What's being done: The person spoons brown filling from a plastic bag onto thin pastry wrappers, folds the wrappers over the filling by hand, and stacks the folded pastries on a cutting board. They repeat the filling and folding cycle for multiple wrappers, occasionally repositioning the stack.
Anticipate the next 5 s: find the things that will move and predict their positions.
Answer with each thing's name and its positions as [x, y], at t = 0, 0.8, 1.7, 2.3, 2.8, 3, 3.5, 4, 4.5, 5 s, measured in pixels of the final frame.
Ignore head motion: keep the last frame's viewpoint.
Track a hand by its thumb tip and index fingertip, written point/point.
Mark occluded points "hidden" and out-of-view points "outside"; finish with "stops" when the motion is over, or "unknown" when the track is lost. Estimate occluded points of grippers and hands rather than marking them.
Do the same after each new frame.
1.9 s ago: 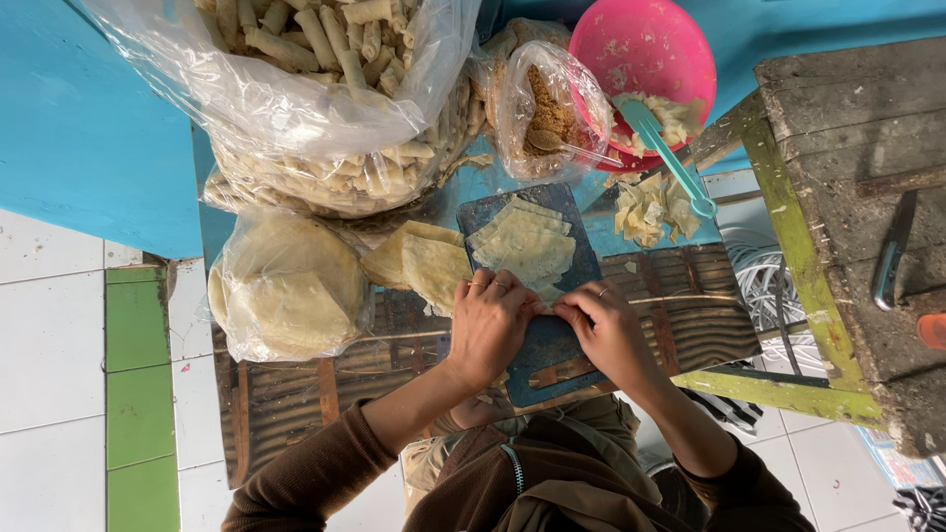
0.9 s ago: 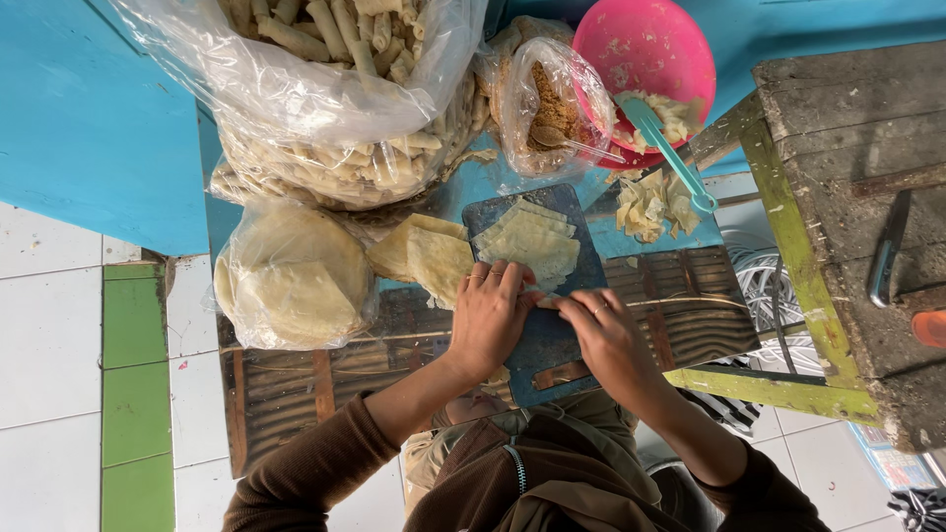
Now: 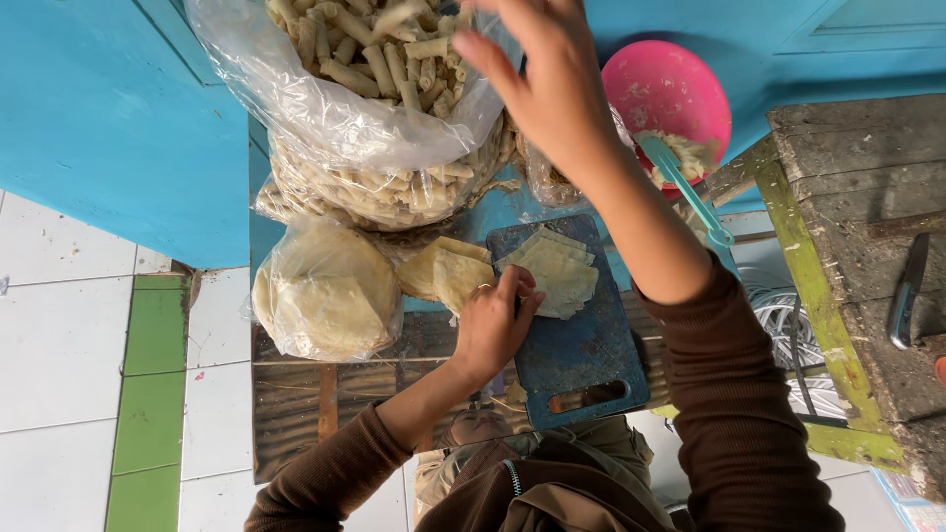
clear plastic spoon: hidden hidden [604, 161] [588, 173] [609, 217] [592, 298] [587, 325] [589, 178] stops
thin pastry wrapper: [559, 276] [603, 228] [570, 320] [570, 320] [570, 320] [570, 320] [570, 320] [572, 320] [565, 321] [560, 316]
left hand: [539, 294]/[525, 282] [534, 284]/[522, 267] [544, 330]/[519, 310] [551, 327]/[534, 307] [552, 336]/[538, 306] [551, 335]/[539, 303] [544, 339]/[537, 301] [550, 352]/[545, 313] [543, 349]/[548, 338] [550, 323]/[546, 319]
right hand: [475, 75]/[488, 54] [595, 201]/[584, 193] [612, 157]/[614, 144] [590, 159]/[593, 149] [638, 227]/[636, 212] [627, 311]/[622, 295] [626, 332]/[627, 320] [591, 254]/[612, 234] [582, 326]/[595, 312] [565, 339]/[566, 322]

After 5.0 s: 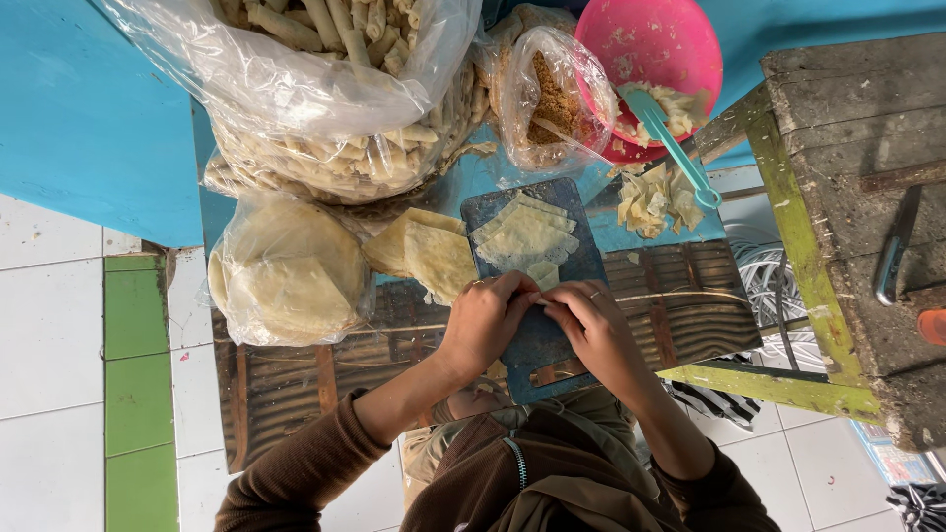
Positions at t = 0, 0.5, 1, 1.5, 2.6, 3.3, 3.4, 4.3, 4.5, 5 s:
thin pastry wrapper: hidden hidden hidden hidden hidden [542, 240] [542, 240] [588, 215] [556, 290] [556, 290]
left hand: [533, 294]/[529, 290] [533, 309]/[537, 299] [531, 307]/[533, 300] [537, 300]/[526, 294] [527, 286]/[536, 273] [516, 245]/[505, 237] [525, 256]/[502, 234] [510, 241]/[495, 230] [537, 272]/[504, 269] [530, 277]/[517, 266]
right hand: [548, 309]/[549, 292] [555, 306]/[552, 292] [555, 311]/[554, 299] [553, 307]/[555, 298] [574, 306]/[555, 281] unknown

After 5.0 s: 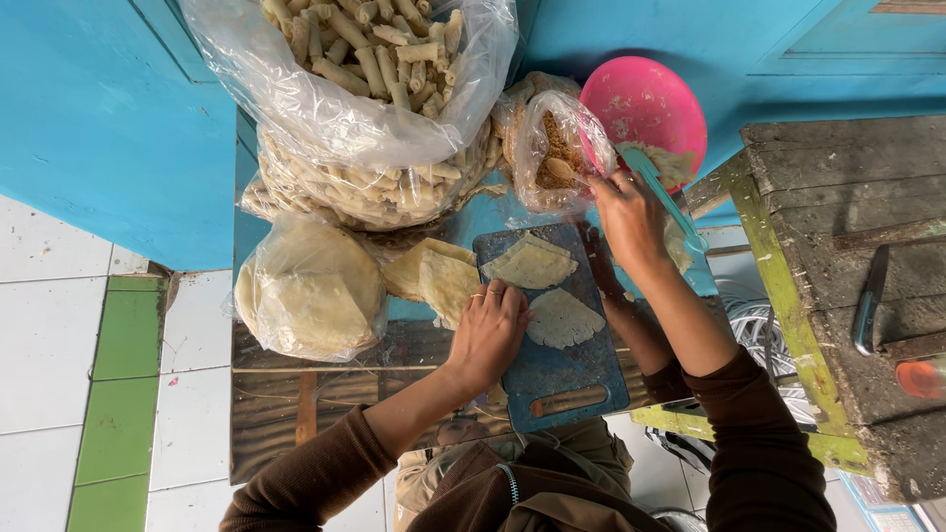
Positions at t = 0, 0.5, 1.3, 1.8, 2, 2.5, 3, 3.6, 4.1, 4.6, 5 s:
clear plastic spoon: [576, 174] [570, 181] [577, 326] [571, 328] [589, 280] [581, 185] stops
thin pastry wrapper: [562, 319] [562, 319] [562, 319] [562, 319] [562, 319] [559, 321] [552, 320] [545, 311] stops
left hand: [532, 312]/[519, 301] [527, 325]/[517, 311] [531, 330]/[522, 305] [520, 326]/[516, 298] [522, 329]/[518, 303] [539, 357]/[530, 307] [528, 346]/[529, 346] [533, 323]/[528, 318] [540, 336]/[539, 325] [536, 326]/[533, 317] [535, 313]/[537, 309]
right hand: [586, 178]/[578, 156] [568, 171]/[566, 161] [611, 345]/[605, 329] [605, 340]/[599, 327] [619, 285]/[609, 272] [575, 323]/[600, 304] [563, 328]/[579, 310] [552, 329]/[553, 313] [556, 338]/[554, 324] [547, 327]/[550, 315] [550, 314]/[549, 301]

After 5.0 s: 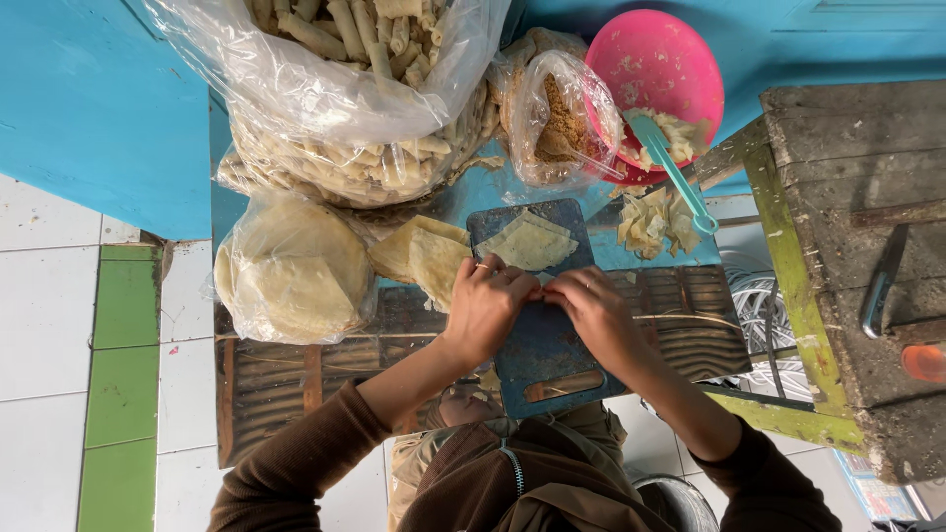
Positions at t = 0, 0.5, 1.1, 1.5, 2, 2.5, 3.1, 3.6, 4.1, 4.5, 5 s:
clear plastic spoon: [584, 158] [584, 158] [584, 158] [584, 158] [584, 158] [578, 154] [570, 153] [578, 173] [572, 290] [580, 286] [575, 143]
thin pastry wrapper: [542, 288] [536, 292] outside hidden hidden hidden hidden hidden hidden hidden hidden
thin pastry wrapper: hidden hidden [535, 245] [530, 243] [614, 218] [553, 291] stops
left hand: [532, 292]/[534, 287] [538, 289]/[525, 276] [480, 247]/[481, 233] [502, 252]/[488, 239] [498, 253]/[494, 243] [534, 292]/[517, 279] [531, 290]/[514, 270] [533, 294]/[516, 268] [525, 292]/[516, 264] [520, 292]/[517, 266] [531, 301]/[522, 268]
right hand: [548, 293]/[547, 280] [557, 298]/[553, 287] outside [509, 275]/[512, 252] [616, 195]/[614, 191] [581, 150]/[585, 131] [570, 147]/[571, 131] [593, 185]/[589, 171] [605, 308]/[603, 290] [614, 307]/[612, 291] [581, 177]/[604, 136]

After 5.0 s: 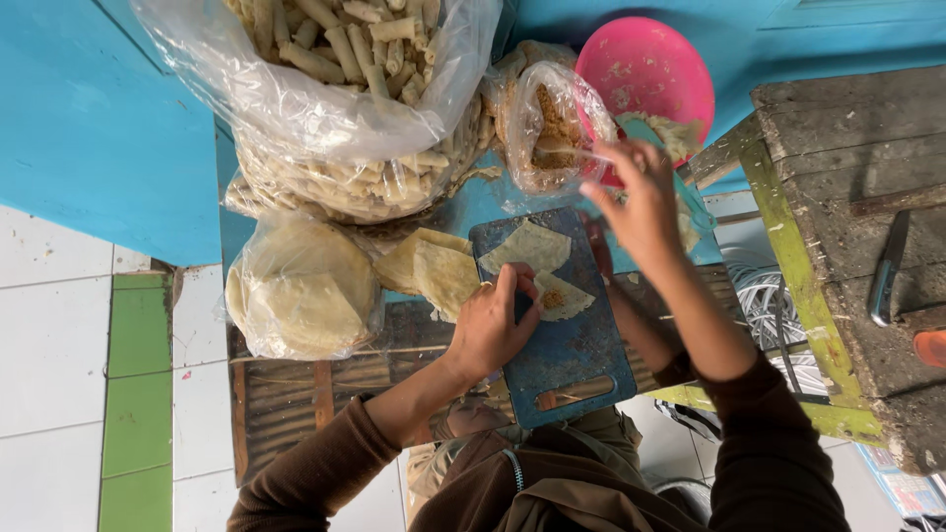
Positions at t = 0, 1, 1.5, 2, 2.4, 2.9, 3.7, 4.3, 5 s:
thin pastry wrapper: [560, 297] [549, 293] [547, 290] [545, 289] [544, 283] [552, 263] hidden hidden hidden
thin pastry wrapper: [531, 248] [531, 248] [531, 248] [531, 248] [531, 248] [531, 248] [577, 236] [538, 283] [538, 283]
left hand: [537, 307]/[526, 274] [535, 303]/[536, 296] [540, 309]/[539, 295] [539, 290]/[536, 283] [539, 283]/[527, 279] [514, 253]/[495, 241] [595, 226]/[577, 211] [515, 275]/[503, 254] [515, 278]/[505, 248]
right hand: [578, 182]/[598, 141] [549, 318]/[556, 302] [556, 300]/[558, 289] [554, 292]/[555, 279] [549, 281]/[552, 273] [572, 268]/[548, 245] [558, 141]/[567, 136] [557, 139]/[555, 128] [582, 168]/[582, 151]

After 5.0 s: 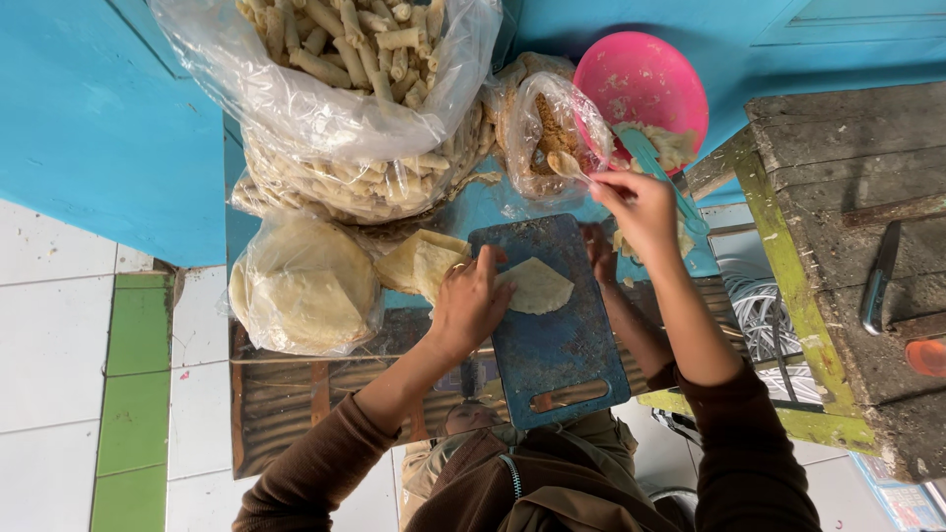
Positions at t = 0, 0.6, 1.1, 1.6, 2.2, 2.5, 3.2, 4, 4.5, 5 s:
clear plastic spoon: [576, 173] [552, 296] [580, 242] [574, 172] stops
thin pastry wrapper: [534, 287] [534, 287] [534, 287] [542, 287] [535, 287] [533, 277] [538, 276] [536, 273] [532, 265] [622, 101]
left hand: [513, 281]/[504, 252] [524, 305]/[503, 260] [514, 302]/[505, 256] [526, 315]/[522, 271] [519, 304]/[521, 288] [527, 288]/[520, 262] [527, 286]/[521, 283] [525, 265]/[526, 262] [531, 249]/[515, 232] [638, 378]/[649, 334]
right hand: [579, 175]/[580, 158] [590, 309]/[584, 299] [599, 253]/[597, 238] [553, 296]/[583, 277] [542, 294]/[559, 272] [534, 304]/[537, 293] [549, 287]/[550, 280] [541, 273]/[543, 264] [544, 273]/[538, 253] [620, 98]/[590, 78]

